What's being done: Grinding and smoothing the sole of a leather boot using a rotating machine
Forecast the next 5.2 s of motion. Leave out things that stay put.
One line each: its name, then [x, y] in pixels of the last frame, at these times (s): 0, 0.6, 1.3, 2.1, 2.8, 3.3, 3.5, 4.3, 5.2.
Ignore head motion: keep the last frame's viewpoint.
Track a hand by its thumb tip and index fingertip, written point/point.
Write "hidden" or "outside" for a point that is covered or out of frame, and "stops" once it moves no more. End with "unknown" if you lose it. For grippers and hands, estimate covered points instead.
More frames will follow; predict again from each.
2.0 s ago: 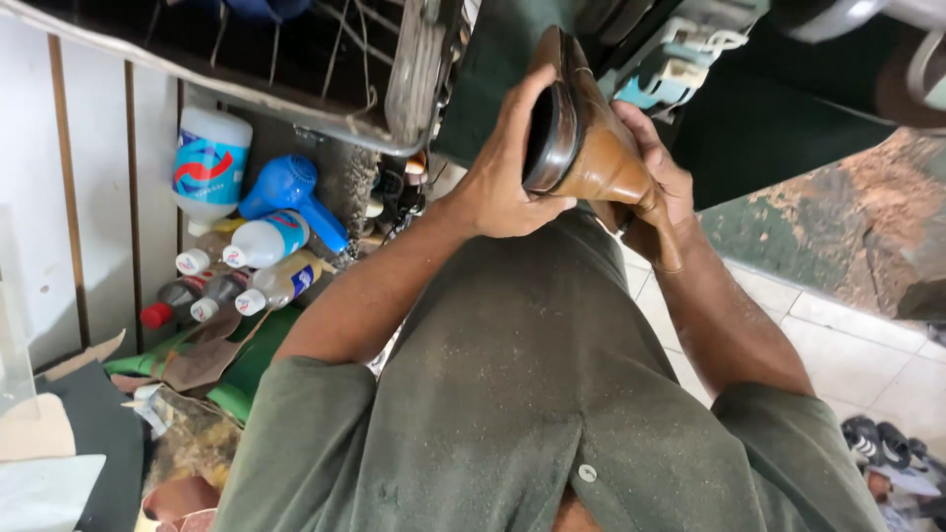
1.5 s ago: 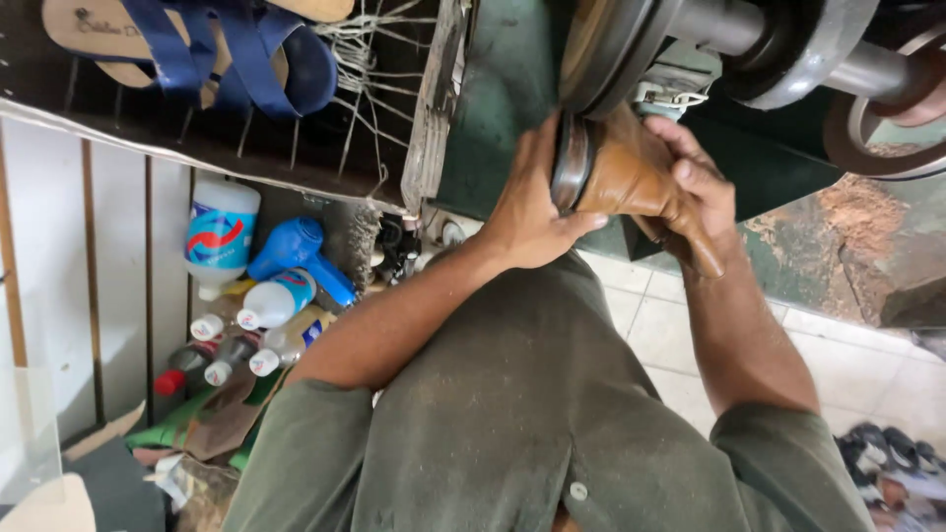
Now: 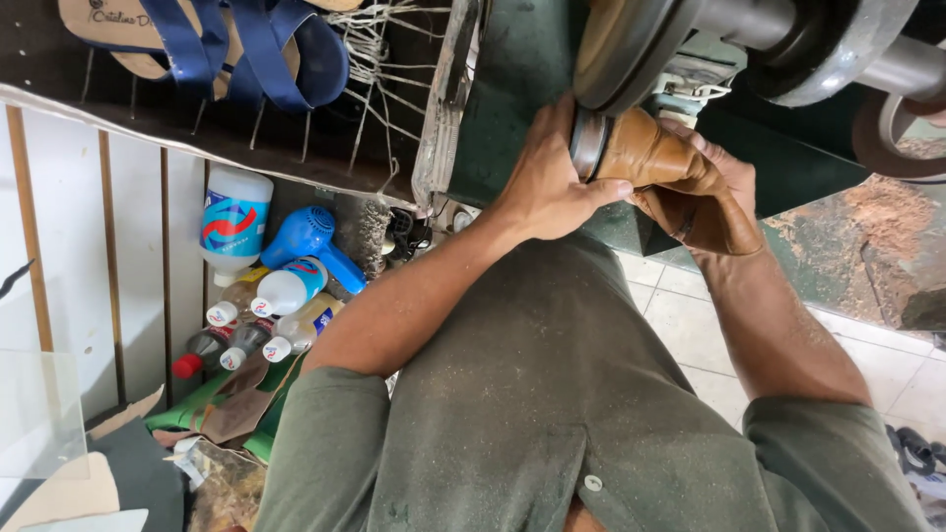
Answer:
brown leather boot: [650, 160] [655, 155] [670, 146] [679, 142] [670, 154] [670, 147] [667, 151] [656, 151] [651, 157]
left hand: [625, 188]/[586, 102] [625, 176]/[592, 108] [632, 156]/[590, 92] [639, 152]/[588, 89] [634, 179]/[605, 109] [639, 157]/[607, 115] [643, 164]/[602, 115] [628, 182]/[583, 116] [627, 184]/[579, 116]
right hand: [692, 135]/[652, 125] [634, 196]/[642, 143] [633, 190]/[617, 153] [655, 152]/[609, 139] [630, 201]/[661, 180] [674, 182]/[678, 157] [691, 178]/[675, 138] [701, 138]/[657, 126] [693, 145]/[657, 137]

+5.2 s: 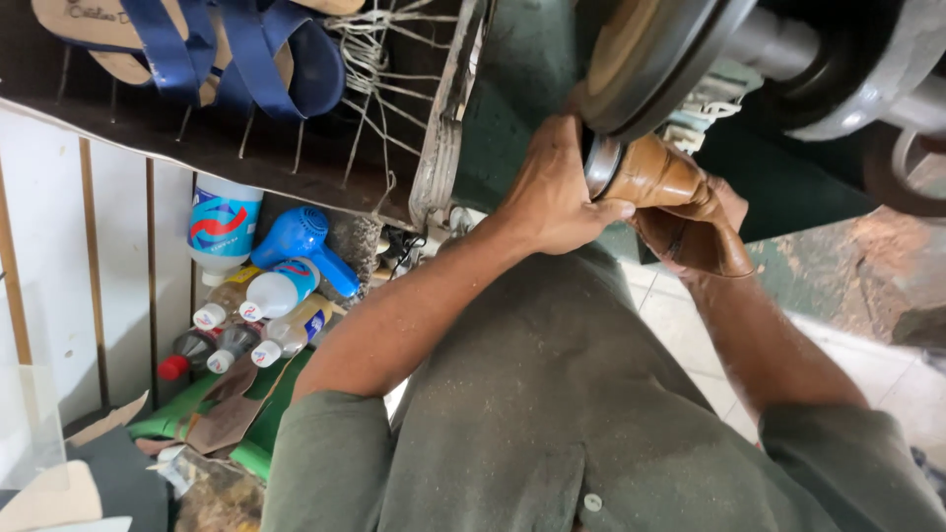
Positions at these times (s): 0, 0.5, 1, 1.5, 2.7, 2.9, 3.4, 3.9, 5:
brown leather boot: [658, 177] [656, 173] [660, 202] [661, 173] [660, 194] [654, 191] [656, 188] [662, 200] [667, 205]
left hand: [632, 206]/[586, 132] [630, 204]/[591, 125] [637, 242]/[594, 129] [628, 222]/[589, 130] [630, 235]/[587, 126] [627, 227]/[586, 129] [629, 235]/[588, 130] [632, 247]/[589, 137] [635, 235]/[599, 141]
right hand: [701, 167]/[664, 153] [694, 168]/[663, 168] [714, 208]/[684, 138] [709, 182]/[679, 134] [717, 196]/[683, 137] [720, 196]/[687, 141] [720, 198]/[690, 158] [719, 197]/[675, 146] [716, 207]/[679, 185]

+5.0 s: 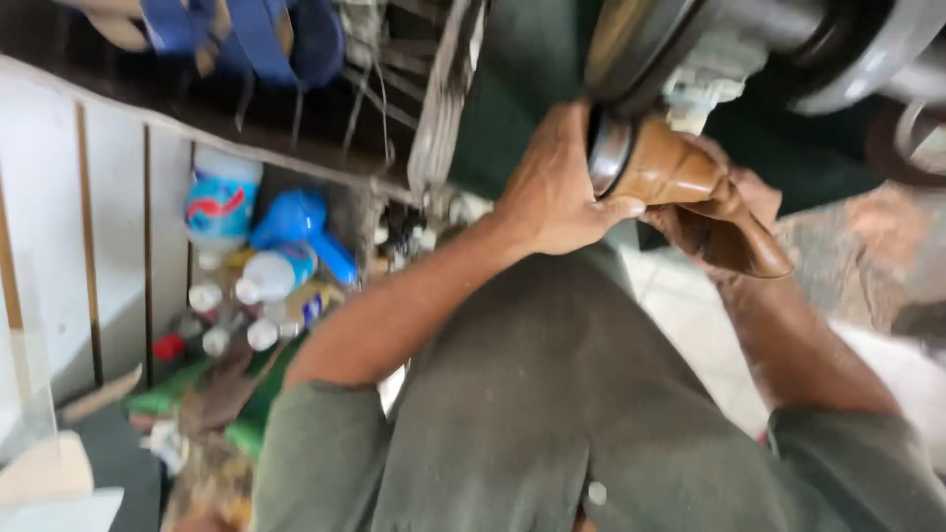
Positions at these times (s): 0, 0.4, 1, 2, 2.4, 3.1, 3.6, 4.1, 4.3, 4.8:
brown leather boot: [668, 173] [603, 311] [751, 482] outside outside [852, 405] [686, 291] [643, 215] [643, 198] [643, 176]
left hand: [635, 204]/[599, 107] [560, 310]/[582, 241] [723, 465]/[777, 449] outside outside [829, 417]/[859, 314] [673, 322]/[658, 183] [626, 234]/[598, 98] [627, 226]/[598, 90] [632, 198]/[585, 74]
right hand: [718, 173]/[681, 153] [632, 336]/[627, 280] [722, 509]/[769, 479] outside outside [902, 438]/[904, 349] [726, 317]/[733, 240] [688, 188]/[718, 123] [684, 171]/[712, 103] [685, 137]/[705, 77]

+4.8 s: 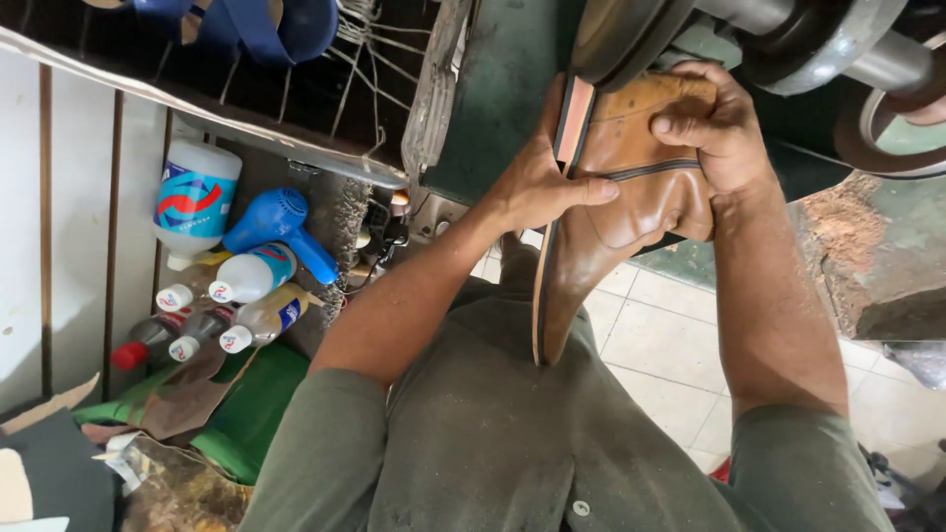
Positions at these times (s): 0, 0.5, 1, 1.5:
brown leather boot: [621, 170] [619, 176] [631, 198] [633, 176]
left hand: [612, 190]/[561, 73] [617, 197]/[557, 82] [631, 216]/[591, 93] [627, 193]/[558, 83]
right hand: [659, 130]/[674, 75] [661, 136]/[674, 83] [679, 155]/[687, 99] [666, 133]/[673, 84]

